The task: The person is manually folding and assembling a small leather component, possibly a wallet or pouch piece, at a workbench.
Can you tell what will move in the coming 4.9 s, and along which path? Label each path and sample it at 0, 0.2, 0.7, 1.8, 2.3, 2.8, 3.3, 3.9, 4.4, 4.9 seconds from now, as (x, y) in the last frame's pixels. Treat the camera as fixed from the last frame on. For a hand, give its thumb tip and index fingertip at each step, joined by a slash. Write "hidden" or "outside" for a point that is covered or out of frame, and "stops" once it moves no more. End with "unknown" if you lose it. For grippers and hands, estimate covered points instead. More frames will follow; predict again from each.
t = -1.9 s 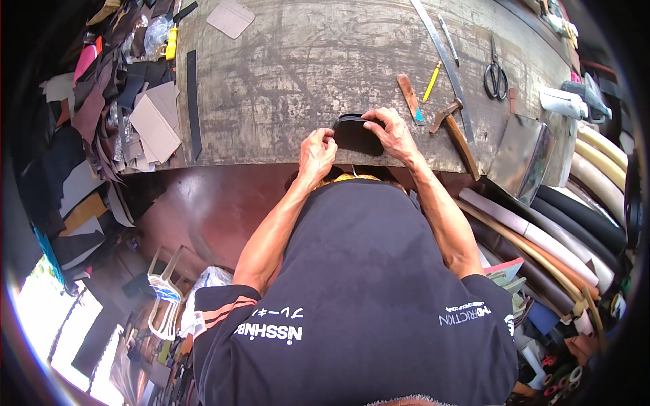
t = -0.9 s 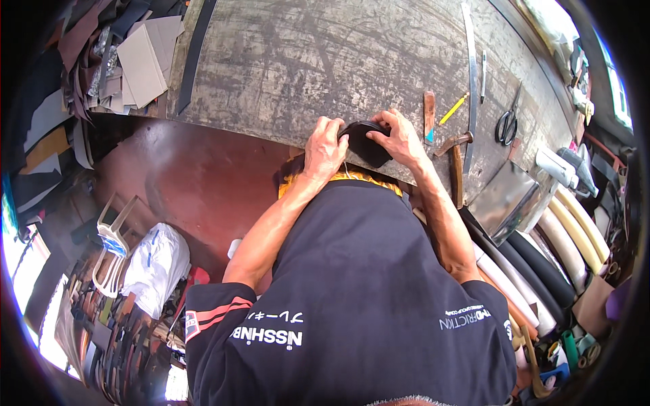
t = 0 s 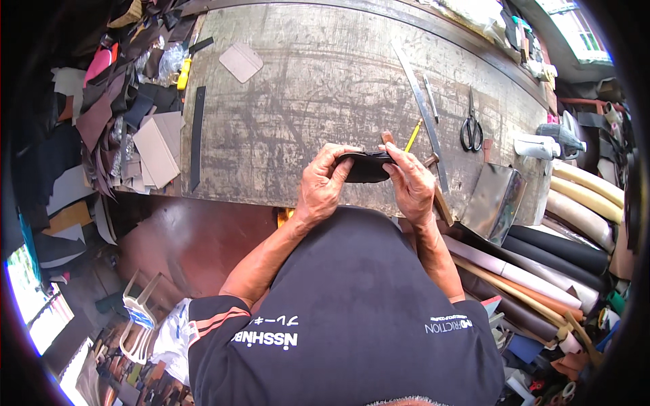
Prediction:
black leather zipper pouch: (366, 166) (370, 168) (370, 173) (383, 159) (386, 156) (377, 154) (362, 139) (365, 125) (362, 151) (355, 174)
left hand: (351, 162)/(357, 153) (359, 164)/(363, 151) (360, 165)/(362, 148) (363, 158)/(372, 146) (362, 163)/(372, 152) (342, 145)/(349, 132) (317, 118)/(324, 106) (319, 130)/(321, 120) (328, 158)/(329, 153) (326, 156)/(332, 155)
right hand: (386, 167)/(388, 147) (389, 164)/(394, 145) (392, 168)/(397, 149) (397, 169)/(411, 161) (395, 165)/(411, 152) (385, 166)/(415, 130) (377, 175)/(381, 147) (395, 146)/(392, 133) (386, 151)/(384, 138) (377, 173)/(373, 160)

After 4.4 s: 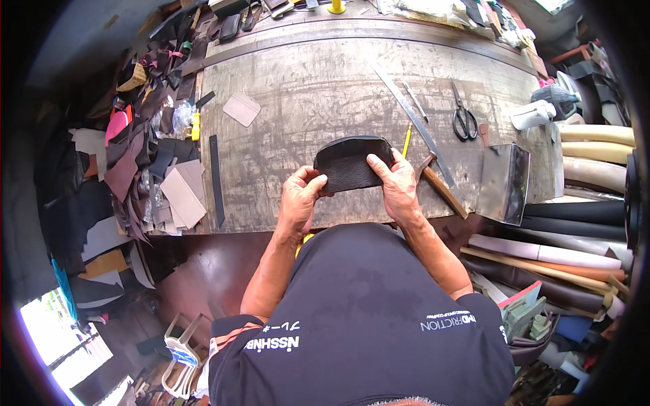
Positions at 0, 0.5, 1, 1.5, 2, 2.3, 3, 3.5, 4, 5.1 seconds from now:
black leather zipper pouch: (351, 164) (352, 186) (347, 177) (358, 167) (359, 162) (358, 172) (354, 174) (355, 180) (353, 185) (351, 196)
left hand: (323, 176)/(325, 172) (323, 176)/(330, 174) (313, 168)/(322, 167) (354, 184)/(343, 158) (346, 173)/(348, 147) (334, 170)/(346, 151) (321, 168)/(335, 152) (318, 175)/(336, 157) (319, 177)/(337, 163) (318, 180)/(339, 170)
right hand: (371, 159)/(369, 148) (370, 180)/(366, 171) (369, 171)/(364, 164) (369, 177)/(370, 158) (366, 188)/(370, 169) (393, 163)/(392, 151) (386, 179)/(391, 160) (386, 182)/(387, 163) (385, 174)/(380, 174) (381, 190)/(374, 174)

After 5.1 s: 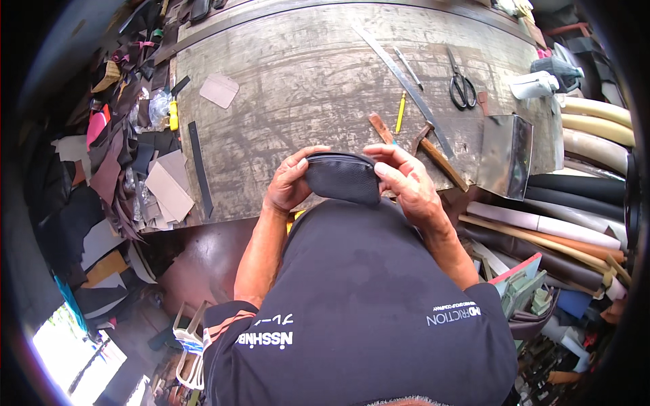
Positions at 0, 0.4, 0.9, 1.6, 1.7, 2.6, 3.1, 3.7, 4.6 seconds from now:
black leather zipper pouch: (342, 177) (347, 183) (348, 194) (352, 197) (352, 198) (346, 181) (346, 181) (345, 165) (342, 153)
left hand: (304, 161)/(327, 148) (303, 153)/(333, 153) (297, 164)/(337, 167) (320, 189)/(339, 170) (321, 190)/(340, 171) (335, 179)/(341, 167) (338, 176)/(341, 164) (340, 160)/(337, 147) (328, 171)/(331, 165)
right hand: (376, 169)/(366, 152) (375, 171)/(370, 152) (375, 176)/(368, 166) (379, 178)/(370, 167) (379, 178)/(371, 169) (351, 209)/(345, 182) (354, 192)/(356, 187) (356, 176)/(360, 172) (353, 170)/(354, 163)

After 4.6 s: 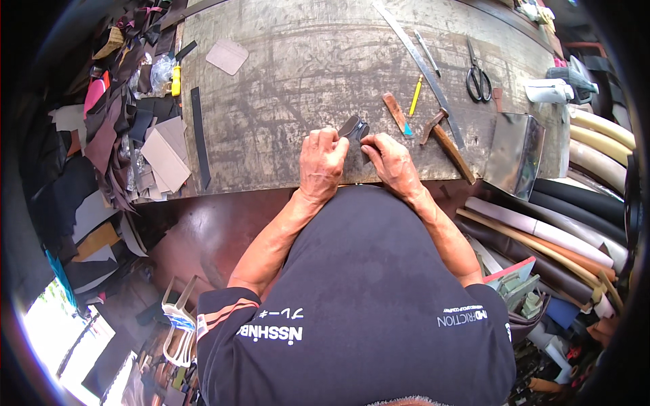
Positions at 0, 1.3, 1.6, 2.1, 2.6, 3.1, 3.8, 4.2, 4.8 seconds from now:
black leather zipper pouch: (354, 130) (350, 140) (350, 141) (346, 125) (345, 120) (347, 119) (345, 121) (345, 120) (343, 115)
left hand: (338, 147)/(342, 141) (343, 130)/(352, 130) (347, 132)/(355, 130) (350, 128)/(350, 118) (353, 121)/(354, 112) (357, 122)/(359, 114) (359, 119)/(360, 117) (358, 119)/(361, 116) (358, 115)/(356, 108)
right hand: (365, 149)/(366, 141) (366, 135)/(367, 125) (364, 135)/(367, 126) (352, 151)/(362, 123) (367, 122)/(364, 115) (371, 117)/(366, 115) (375, 118)/(366, 116) (373, 119)/(366, 114) (373, 116)/(366, 107)

